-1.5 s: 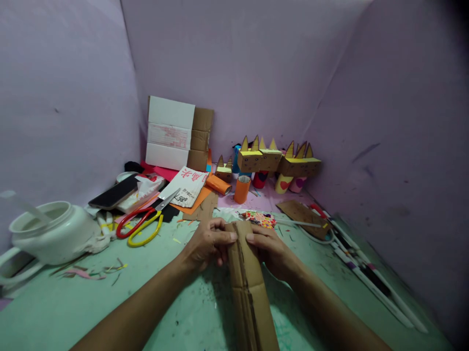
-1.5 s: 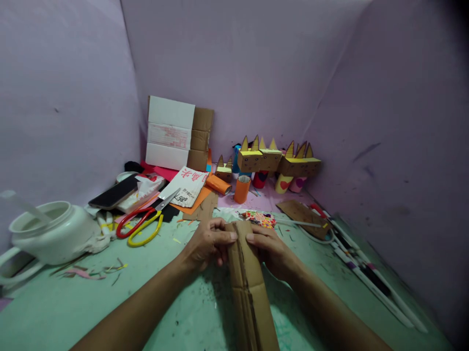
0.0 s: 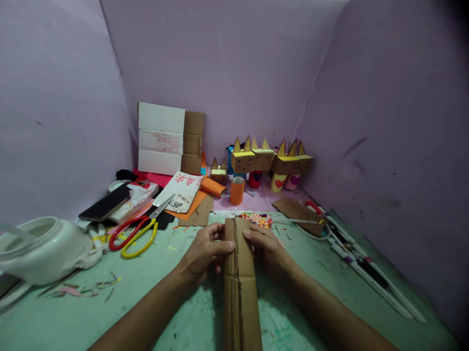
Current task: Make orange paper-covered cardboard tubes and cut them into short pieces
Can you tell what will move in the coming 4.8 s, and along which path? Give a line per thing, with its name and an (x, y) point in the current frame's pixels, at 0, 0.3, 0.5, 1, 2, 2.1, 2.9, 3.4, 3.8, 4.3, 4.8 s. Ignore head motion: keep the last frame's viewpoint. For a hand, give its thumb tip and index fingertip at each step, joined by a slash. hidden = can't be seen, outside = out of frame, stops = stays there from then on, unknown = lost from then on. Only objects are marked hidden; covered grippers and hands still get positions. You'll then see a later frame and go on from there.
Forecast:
brown cardboard tube: (240, 280) (240, 274) (230, 269) (240, 272) (241, 273) (242, 274) (241, 274) (240, 275) (239, 272) stops
left hand: (239, 244)/(236, 232) (240, 242)/(236, 234) (236, 237)/(231, 228) (237, 244)/(226, 243) (240, 243)/(227, 242) (239, 243)/(226, 243) (239, 243)/(227, 242) (239, 238)/(232, 231) (237, 237)/(225, 208) (239, 239)/(228, 209) (239, 241)/(228, 210)

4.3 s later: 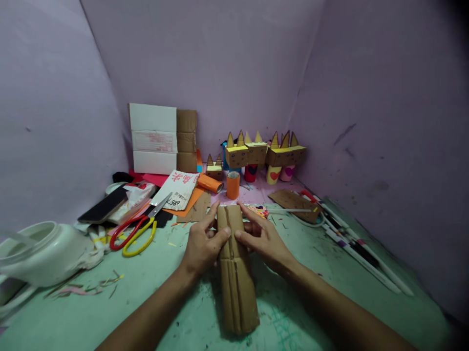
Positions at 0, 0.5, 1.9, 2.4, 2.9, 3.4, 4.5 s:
brown cardboard tube: (235, 261) (237, 260) (237, 246) (234, 243) (233, 243) (233, 243) (241, 275)
left hand: (234, 231)/(223, 203) (234, 232)/(224, 204) (238, 252)/(235, 208) (239, 246)/(233, 211) (236, 238)/(232, 210) (229, 233)/(234, 212) (232, 219)/(233, 213)
right hand: (234, 232)/(236, 201) (237, 231)/(237, 202) (238, 241)/(232, 202) (238, 245)/(227, 208) (235, 248)/(229, 206) (233, 243)/(230, 205) (239, 223)/(237, 216)

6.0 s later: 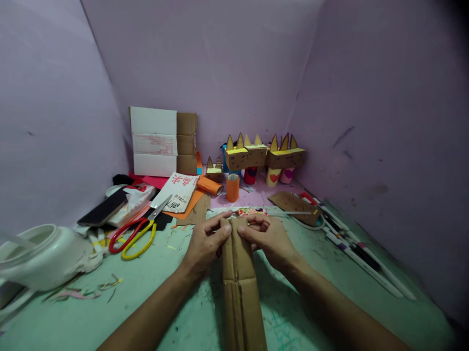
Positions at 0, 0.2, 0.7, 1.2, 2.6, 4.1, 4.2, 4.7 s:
brown cardboard tube: (240, 281) (241, 280) (239, 279) (239, 278) (238, 260) (235, 238) (235, 237) (238, 226)
left hand: (235, 225)/(233, 214) (236, 228)/(232, 214) (233, 228)/(230, 211) (239, 233)/(231, 211) (237, 238)/(227, 205) (236, 240)/(232, 211) (237, 245)/(234, 211) (237, 250)/(232, 212)
right hand: (236, 230)/(237, 224) (237, 230)/(237, 223) (237, 228)/(237, 222) (237, 227)/(238, 222) (236, 234)/(229, 228) (238, 251)/(225, 221) (237, 249)/(227, 220) (242, 237)/(233, 212)

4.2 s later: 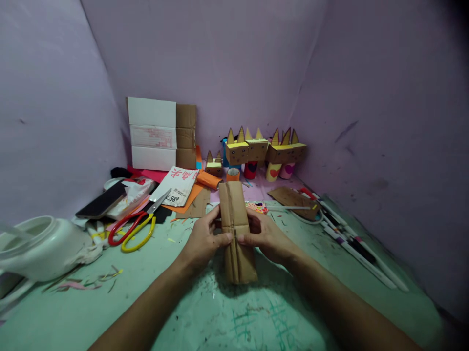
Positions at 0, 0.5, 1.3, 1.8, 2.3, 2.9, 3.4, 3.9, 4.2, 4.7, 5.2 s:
brown cardboard tube: (236, 230) (239, 219) (237, 205) (238, 199) (237, 227) (239, 241) (204, 206) (217, 221) (235, 245) (247, 251) (247, 254)
orange paper sheet: (188, 201) (188, 201) (188, 201) (188, 201) (188, 201) (188, 201) (188, 201) (188, 201) (188, 201) (188, 201) (197, 176)
left hand: (238, 237)/(234, 205) (238, 242)/(232, 206) (242, 239)/(238, 219) (238, 244)/(237, 211) (239, 242)/(237, 218) (230, 238)/(238, 217) (213, 213)/(210, 203) (222, 224)/(222, 215) (239, 238)/(237, 236) (198, 204)/(194, 202) (199, 182)/(195, 177)
right hand: (238, 242)/(227, 213) (243, 229)/(234, 205) (237, 237)/(230, 214) (242, 233)/(233, 208) (232, 245)/(225, 213) (238, 242)/(230, 217) (268, 195)/(253, 203) (253, 205)/(255, 202) (242, 212)/(238, 208) (233, 230)/(228, 224) (233, 231)/(230, 220)

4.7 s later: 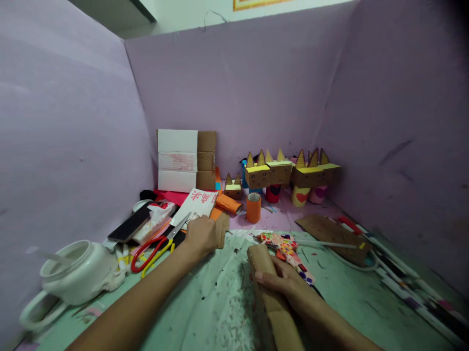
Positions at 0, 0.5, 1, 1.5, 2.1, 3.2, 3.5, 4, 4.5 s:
brown cardboard tube: (273, 302) (275, 308) (319, 289) (321, 290) (244, 300) (239, 309) (245, 306) (249, 317) (251, 324)
orange paper sheet: (214, 214) (212, 205) (227, 219) (253, 295) (247, 312) (239, 297) (242, 289) (245, 297) (250, 305)
left hand: (216, 230)/(212, 227) (217, 207)/(214, 202) (208, 264)/(214, 266) outside (216, 350)/outside (211, 322)/(213, 307) (221, 326)/(221, 303) (220, 337)/(221, 308) (219, 341)/(226, 320)
right hand: (255, 272)/(249, 261) (256, 274)/(251, 256) (302, 240)/(293, 235) (301, 273)/(286, 233) outside/(234, 287) (273, 312)/(262, 291) (279, 338)/(265, 286) (298, 330)/(279, 302) (292, 331)/(283, 322)

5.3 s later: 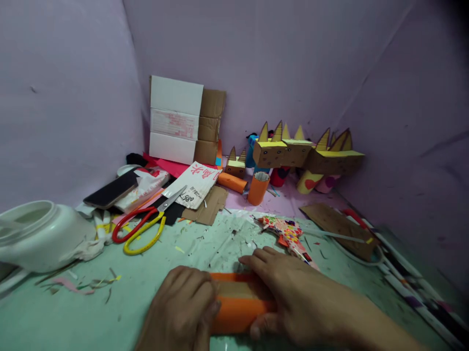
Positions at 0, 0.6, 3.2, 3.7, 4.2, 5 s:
brown cardboard tube: (234, 291) (235, 310) (261, 251) (268, 243) (275, 236) (317, 252)
orange paper sheet: (236, 312) (235, 332) (286, 246) (261, 238) (241, 232) (243, 282)
left hand: (209, 296)/(220, 299) (207, 322)/(217, 310) (265, 276)/(260, 236) unknown
right hand: (254, 337)/(240, 276) (265, 341)/(251, 309) (270, 251)/(258, 226) unknown

